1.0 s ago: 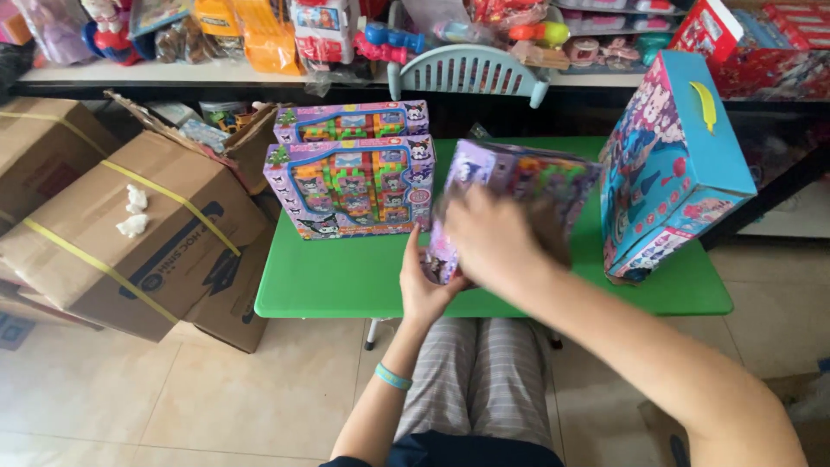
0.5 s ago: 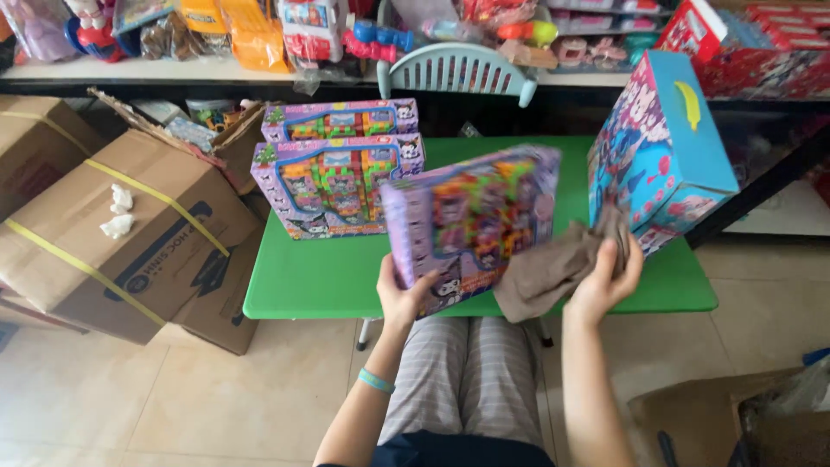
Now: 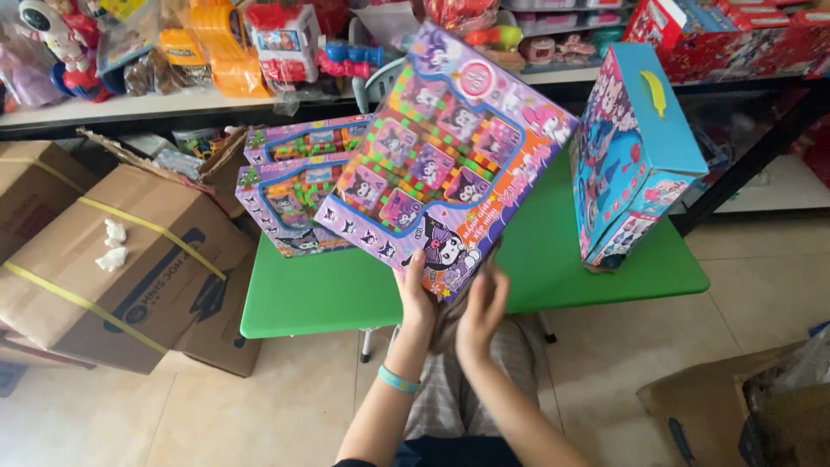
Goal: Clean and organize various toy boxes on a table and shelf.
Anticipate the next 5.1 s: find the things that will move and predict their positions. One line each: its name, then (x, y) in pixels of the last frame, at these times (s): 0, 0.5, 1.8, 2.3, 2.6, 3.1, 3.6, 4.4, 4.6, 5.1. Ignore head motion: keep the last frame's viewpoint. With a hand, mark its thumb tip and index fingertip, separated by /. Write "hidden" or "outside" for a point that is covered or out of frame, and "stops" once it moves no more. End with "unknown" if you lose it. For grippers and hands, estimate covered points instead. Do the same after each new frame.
purple toy block box: (445, 162) (439, 205) (456, 238) (476, 249) (468, 247) (464, 243) (462, 249) (480, 219) (507, 203) (563, 158)
brown cleaning cloth: (456, 305) (543, 278) (521, 322) (508, 255) (503, 250) (484, 253) (491, 259) (514, 315) (533, 303) (553, 306)
left hand: (418, 254)/(411, 235) (387, 288)/(386, 263) (461, 241)/(413, 178) (486, 270)/(450, 211) (477, 268)/(442, 214) (474, 279)/(436, 226) (466, 288)/(427, 235) (505, 263)/(464, 220) (539, 251)/(499, 212) (601, 212)/(571, 175)
right hand: (486, 279)/(496, 264) (571, 232)/(576, 194) (528, 312)/(533, 278) (514, 251)/(514, 225) (488, 285)/(493, 256) (481, 258)/(484, 239) (485, 248)/(489, 233) (515, 272)/(516, 260) (543, 264)/(544, 254) (554, 266)/(565, 253)

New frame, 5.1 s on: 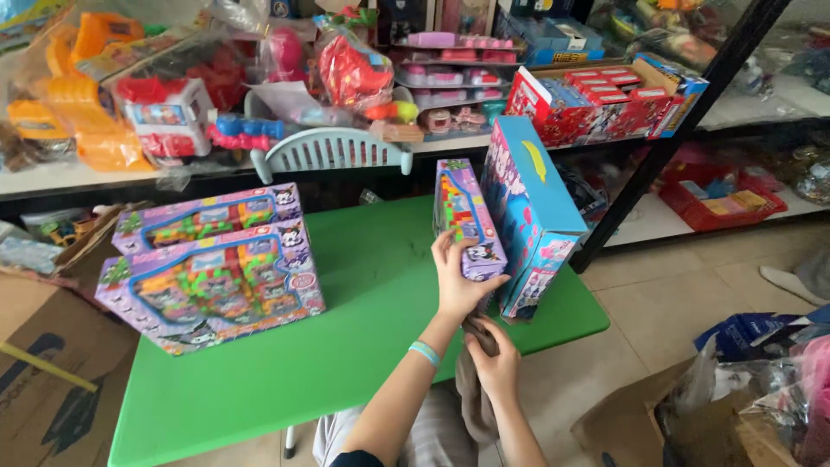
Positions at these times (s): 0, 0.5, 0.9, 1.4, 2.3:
brown cleaning cloth: (475, 376) (462, 366) (398, 308) (314, 309) (375, 297)
purple toy block box: (217, 288) (217, 288) (217, 288) (217, 288) (320, 322)
left hand: (505, 277)/(472, 244) (494, 279)/(466, 236) (397, 328)/(389, 308) (105, 332)/(62, 332) (256, 341)/(234, 316)
right hand: (470, 334)/(480, 318) (478, 328)/(484, 313) (410, 322)/(418, 300) (310, 293)/(326, 252) (383, 278)/(391, 269)

